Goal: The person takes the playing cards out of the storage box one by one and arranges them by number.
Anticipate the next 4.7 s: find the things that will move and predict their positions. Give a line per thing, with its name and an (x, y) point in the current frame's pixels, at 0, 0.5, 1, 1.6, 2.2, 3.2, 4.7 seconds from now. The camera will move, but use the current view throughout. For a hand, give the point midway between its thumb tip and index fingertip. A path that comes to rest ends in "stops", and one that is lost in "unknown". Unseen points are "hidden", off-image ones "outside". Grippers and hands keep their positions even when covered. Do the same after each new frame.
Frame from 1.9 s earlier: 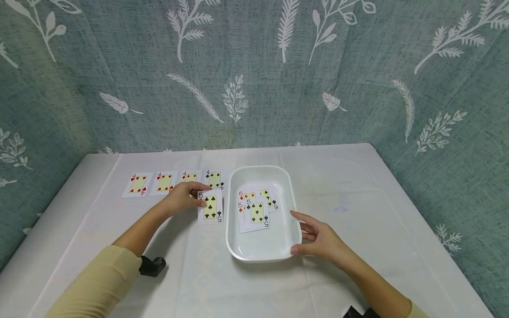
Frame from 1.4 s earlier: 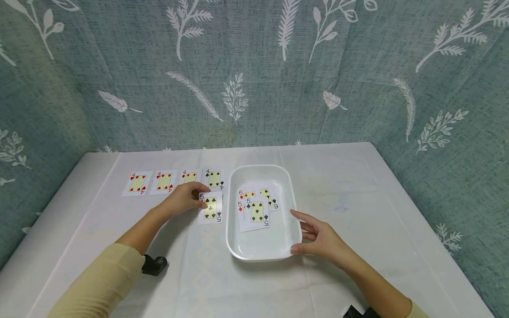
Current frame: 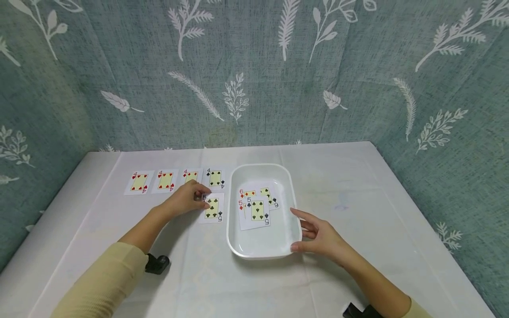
five of spades playing card: (258, 211) (258, 211) (258, 211) (258, 211) (258, 211) (257, 212) (272, 209)
five of diamonds playing card: (251, 215) (251, 215) (251, 215) (251, 215) (251, 215) (250, 216) (269, 212)
left hand: (205, 199) (206, 189) (216, 182) (234, 183) (252, 191) (246, 202) (259, 200)

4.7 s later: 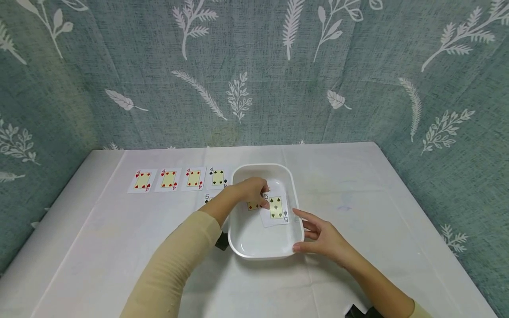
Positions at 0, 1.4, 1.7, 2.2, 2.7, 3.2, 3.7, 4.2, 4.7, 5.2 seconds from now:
five of spades playing card: (275, 208) (273, 190) (269, 191) (259, 195) (237, 196) (220, 197) (201, 197) (186, 199) (185, 205) (184, 206)
left hand: (262, 200) (264, 181) (259, 181) (247, 185) (225, 186) (208, 186) (191, 186) (177, 189) (176, 194) (177, 197)

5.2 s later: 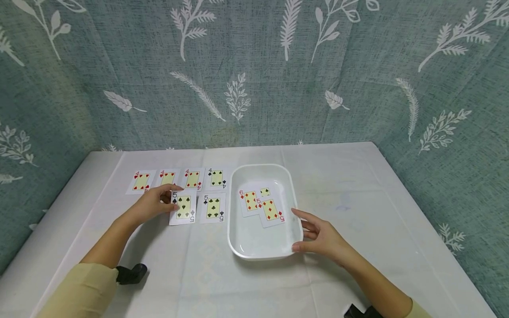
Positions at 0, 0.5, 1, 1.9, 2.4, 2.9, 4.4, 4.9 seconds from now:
left hand: (176, 198) (177, 199) (179, 199) (178, 201) (182, 191) (198, 182) (262, 195) (261, 204)

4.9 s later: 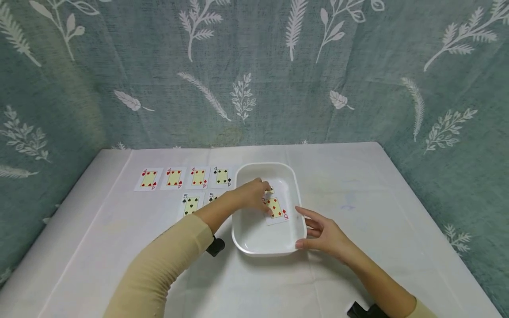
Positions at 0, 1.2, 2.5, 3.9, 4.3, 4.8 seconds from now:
five of diamonds playing card: (274, 208) (275, 212) (258, 195) (211, 195) (196, 199) (176, 200)
left hand: (266, 202) (268, 202) (250, 184) (203, 186) (188, 189) (169, 189)

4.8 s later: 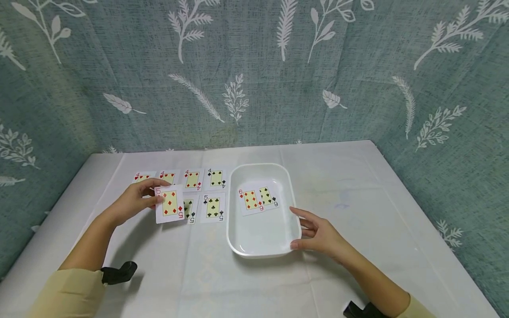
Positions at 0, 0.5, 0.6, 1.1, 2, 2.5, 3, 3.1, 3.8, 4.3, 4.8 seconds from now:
five of diamonds playing card: (169, 203) (153, 204) (152, 204) (151, 209) (155, 211) stops
left hand: (162, 192) (148, 192) (147, 192) (148, 197) (153, 202) (154, 201) (157, 186) (159, 184) (185, 174) (208, 177) (228, 181)

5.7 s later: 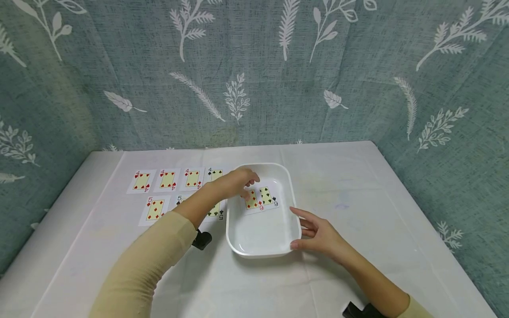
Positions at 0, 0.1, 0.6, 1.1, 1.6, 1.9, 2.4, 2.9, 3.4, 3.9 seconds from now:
six of diamonds playing card: (251, 200) (251, 200) (251, 199) (255, 202) (255, 202) (256, 202) (262, 203) (261, 200) (256, 196) (244, 204)
left hand: (248, 190) (247, 191) (242, 199) (252, 202) (251, 198) (253, 197) (256, 194) (255, 189) (246, 185) (236, 192)

